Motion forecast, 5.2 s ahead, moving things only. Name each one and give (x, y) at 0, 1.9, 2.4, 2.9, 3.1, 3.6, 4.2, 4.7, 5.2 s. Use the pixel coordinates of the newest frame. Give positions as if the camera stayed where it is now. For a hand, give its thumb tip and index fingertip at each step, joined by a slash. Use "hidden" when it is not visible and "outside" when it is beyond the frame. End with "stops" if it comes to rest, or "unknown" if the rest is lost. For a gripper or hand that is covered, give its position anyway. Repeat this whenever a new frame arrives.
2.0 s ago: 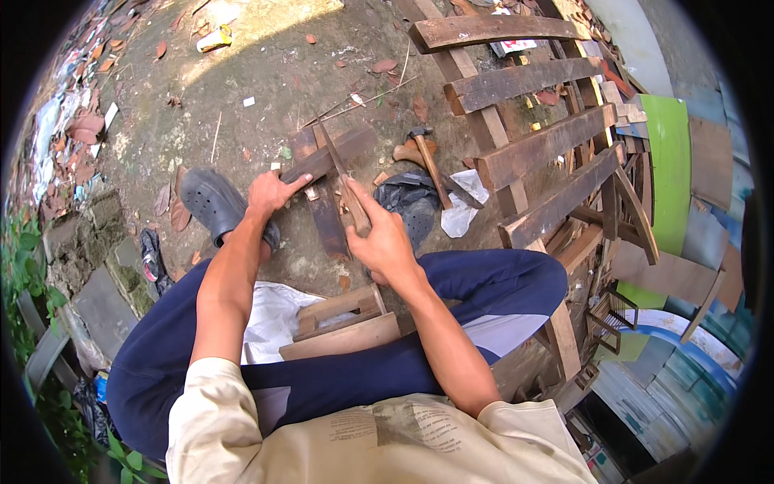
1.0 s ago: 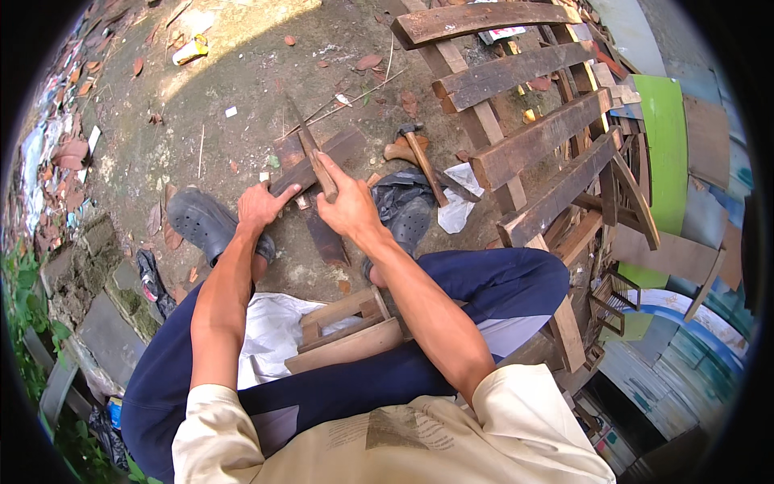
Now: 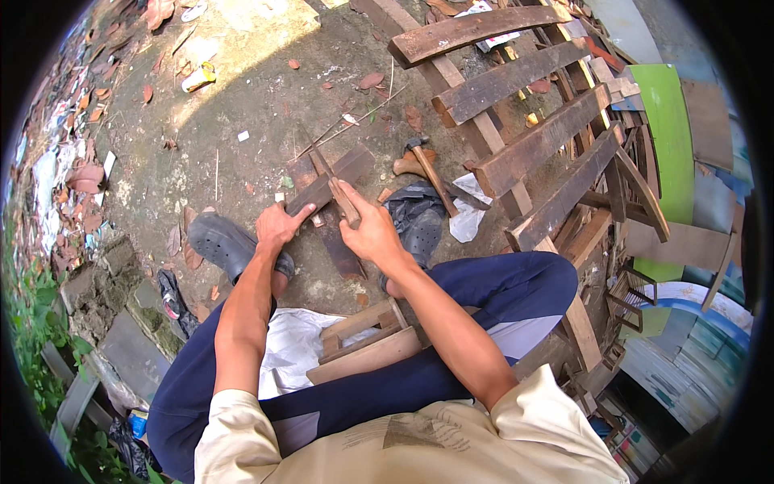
hand saw with wooden handle: (331, 178) (350, 200) (334, 183) (422, 226) (413, 224) (382, 250) (381, 280) (347, 218) (345, 221)
long dark wooden beam: (312, 196) (312, 202) (310, 198) (323, 183) (317, 185) (311, 195) stops
left hand: (312, 211)/(282, 219) (318, 209)/(288, 217) (316, 205)/(285, 215) (336, 172)/(314, 161) (310, 157)/(306, 167) (327, 207)/(285, 205) (330, 209)/(291, 199) (330, 209)/(289, 202) (321, 207)/(285, 205)
right hand: (350, 237)/(348, 191) (369, 246)/(367, 206) (359, 224)/(355, 184) (445, 299)/(451, 260) (439, 291)/(444, 254) (413, 311)/(414, 272) (401, 328)/(397, 286) (357, 261)/(357, 216) (364, 280)/(356, 228)

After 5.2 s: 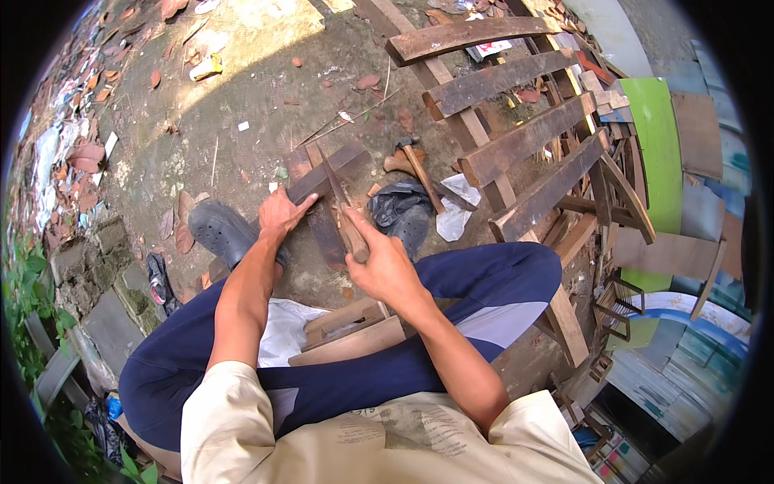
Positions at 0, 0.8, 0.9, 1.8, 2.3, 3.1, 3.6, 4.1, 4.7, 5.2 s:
hand saw with wooden handle: (340, 201) (345, 210) (362, 235) (359, 232) (339, 181) (345, 197) (340, 174) (344, 206) (380, 251) (372, 253)
right hand: (354, 259)/(350, 208) (361, 273)/(356, 220) (371, 301)/(371, 240) (376, 296)/(374, 239) (349, 229)/(353, 183) (351, 254)/(356, 198) (345, 219)/(351, 177) (359, 269)/(357, 219) (394, 322)/(406, 267) (387, 312)/(395, 267)

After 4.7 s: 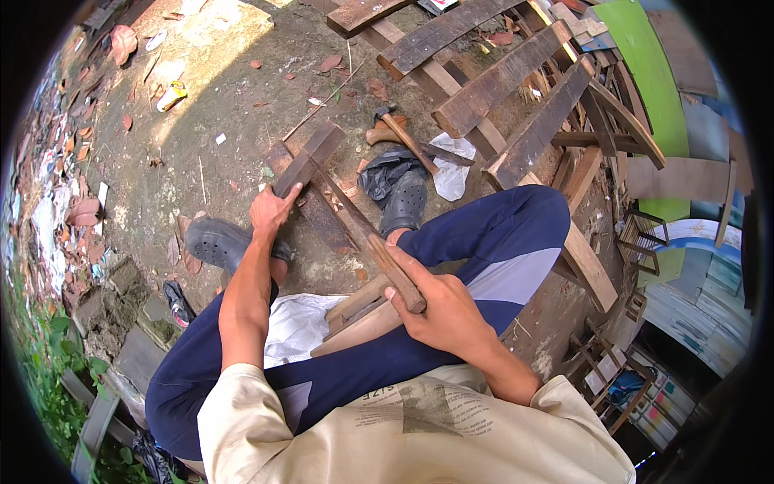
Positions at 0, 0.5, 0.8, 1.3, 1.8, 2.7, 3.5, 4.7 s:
hand saw with wooden handle: (363, 227) (358, 231) (359, 233) (326, 188) (316, 167) (315, 163) (314, 166) (326, 180)
right hand: (393, 297)/(393, 238) (387, 288)/(384, 241) (391, 303)/(389, 258) (343, 225)/(346, 190) (340, 200)/(332, 168) (337, 202)/(330, 164) (331, 204)/(326, 160) (352, 223)/(341, 179)

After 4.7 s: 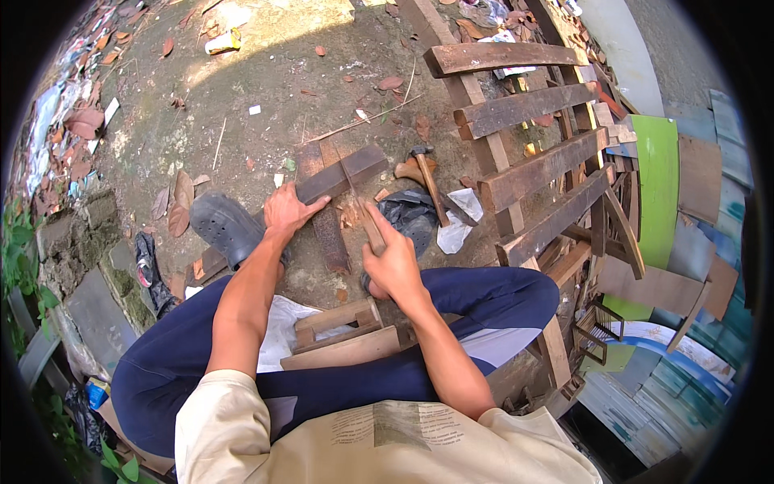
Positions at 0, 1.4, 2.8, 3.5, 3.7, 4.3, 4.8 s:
hand saw with wooden handle: (359, 202) (362, 226) (365, 221) (382, 262) (355, 185) (374, 250) (383, 263)
right hand: (370, 251)/(374, 207) (375, 293)/(380, 240) (371, 285)/(380, 233) (390, 330)/(398, 275) (362, 248)/(372, 203) (386, 320)/(392, 273) (389, 323)/(401, 275)

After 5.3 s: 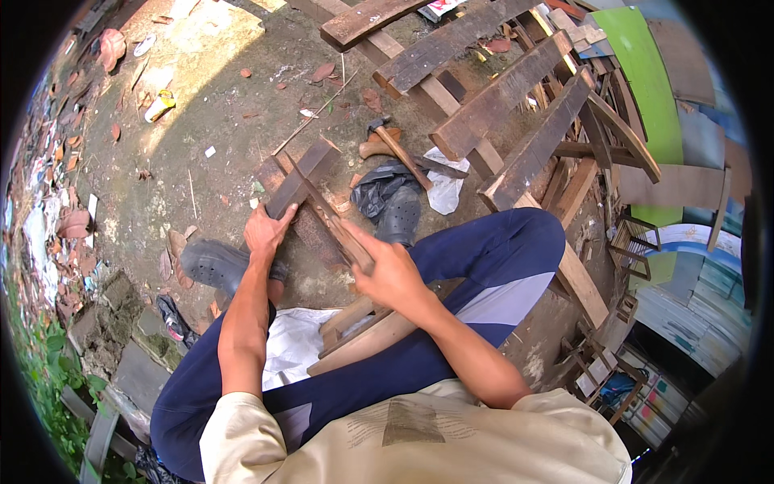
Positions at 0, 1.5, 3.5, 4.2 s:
hand saw with wooden handle: (327, 211) (404, 253) (387, 233) (347, 234)
long dark wooden beam: (285, 195) (283, 182) (298, 208) (289, 202)
left hand: (296, 205)/(262, 205) (280, 192)/(255, 188) (310, 233)/(274, 217) (294, 224)/(260, 197)
right hand: (359, 267)/(347, 219) (438, 315)/(443, 275) (415, 285)/(416, 246) (371, 271)/(359, 233)

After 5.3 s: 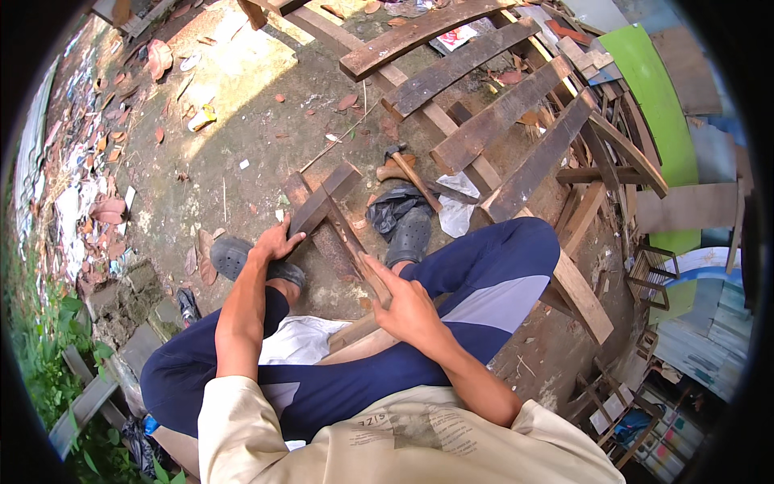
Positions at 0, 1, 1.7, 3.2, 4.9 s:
hand saw with wooden handle: (354, 242) (416, 262) (421, 229) (407, 232) (363, 245)
long dark wooden beam: (306, 217) (309, 208) (313, 202) (307, 208) (292, 243)
left hand: (305, 237)/(286, 214) (303, 228)/(285, 207) (314, 220)/(291, 192) (304, 234)/(288, 215) (327, 196)/(313, 201)
right hand: (370, 291)/(362, 247) (431, 335)/(435, 281) (430, 274)/(434, 235) (420, 271)/(421, 234) (396, 301)/(389, 267)

